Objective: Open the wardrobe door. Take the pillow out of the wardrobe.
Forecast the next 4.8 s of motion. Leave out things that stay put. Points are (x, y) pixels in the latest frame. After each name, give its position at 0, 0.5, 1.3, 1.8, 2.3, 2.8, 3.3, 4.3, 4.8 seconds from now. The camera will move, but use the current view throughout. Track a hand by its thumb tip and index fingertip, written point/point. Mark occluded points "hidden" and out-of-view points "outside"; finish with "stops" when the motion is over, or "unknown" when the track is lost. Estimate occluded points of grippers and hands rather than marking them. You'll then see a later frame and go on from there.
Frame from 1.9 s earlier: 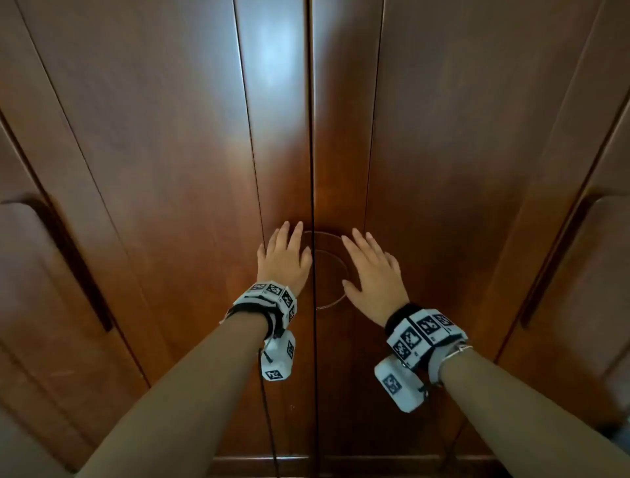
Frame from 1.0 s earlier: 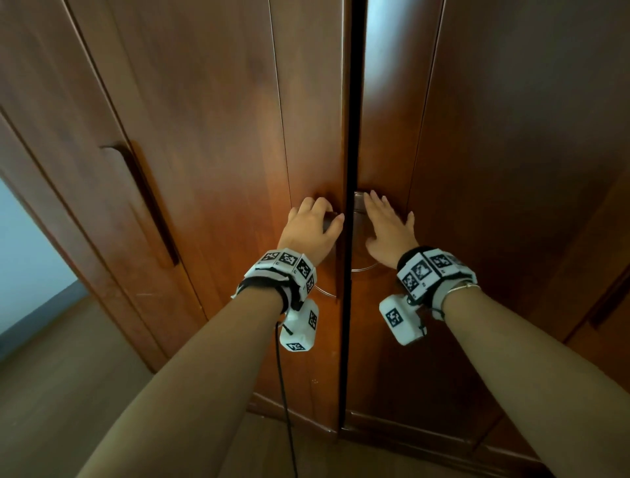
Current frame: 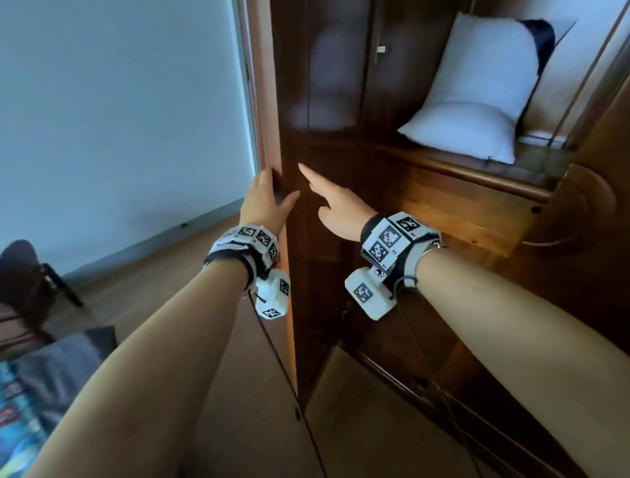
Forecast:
brown wooden wardrobe door: (317, 187) (294, 190) (284, 150) stops
white pillow with navy stripe: (479, 91) (479, 91) (479, 91) (479, 91) (479, 91) (479, 91) (479, 91) (430, 168) (405, 203)
left hand: (299, 191)/(278, 178) (235, 168)/(228, 164) (230, 163)/(208, 136) (342, 148)/(339, 114) (422, 115)/(412, 96) (442, 118)/(418, 113) (428, 117)/(406, 120) (377, 194)/(374, 201) (337, 231)/(336, 225)
right hand: (326, 211)/(303, 166) (337, 207)/(314, 199) (355, 208)/(333, 206) (423, 167)/(402, 159) (494, 120)/(494, 115) (482, 129)/(511, 134) (475, 132)/(480, 134) (393, 206)/(399, 200) unknown

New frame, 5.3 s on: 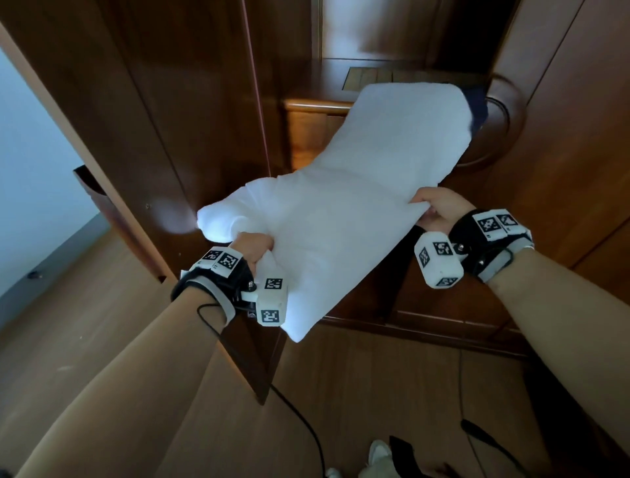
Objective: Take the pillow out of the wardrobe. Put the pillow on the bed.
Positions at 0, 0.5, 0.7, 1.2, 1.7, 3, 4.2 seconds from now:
white pillow with navy stripe: (354, 192) (404, 223) (433, 246) (558, 350) outside outside outside
left hand: (270, 238)/(270, 233) (293, 261)/(291, 258) (316, 294)/(319, 293) (430, 313)/(438, 310) (606, 368)/(614, 370) outside outside
right hand: (411, 206)/(425, 196) (452, 258)/(457, 247) (475, 302)/(492, 301) outside outside outside outside

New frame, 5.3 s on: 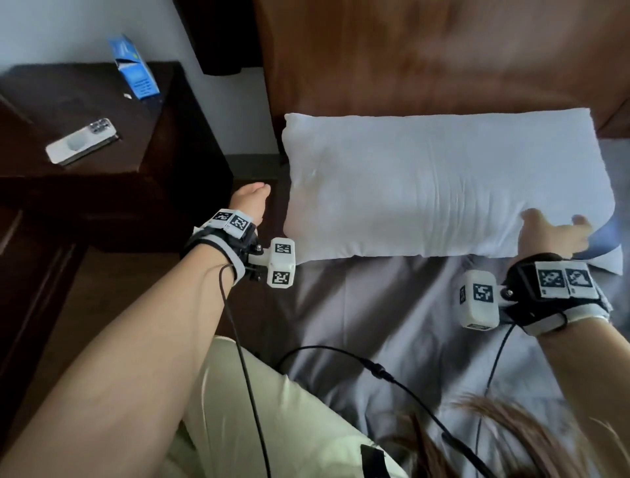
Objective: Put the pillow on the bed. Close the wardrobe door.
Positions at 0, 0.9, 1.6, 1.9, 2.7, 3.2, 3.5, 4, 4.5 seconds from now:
left hand: (270, 187)/(269, 185) outside unknown
right hand: (529, 211)/(571, 219) outside unknown

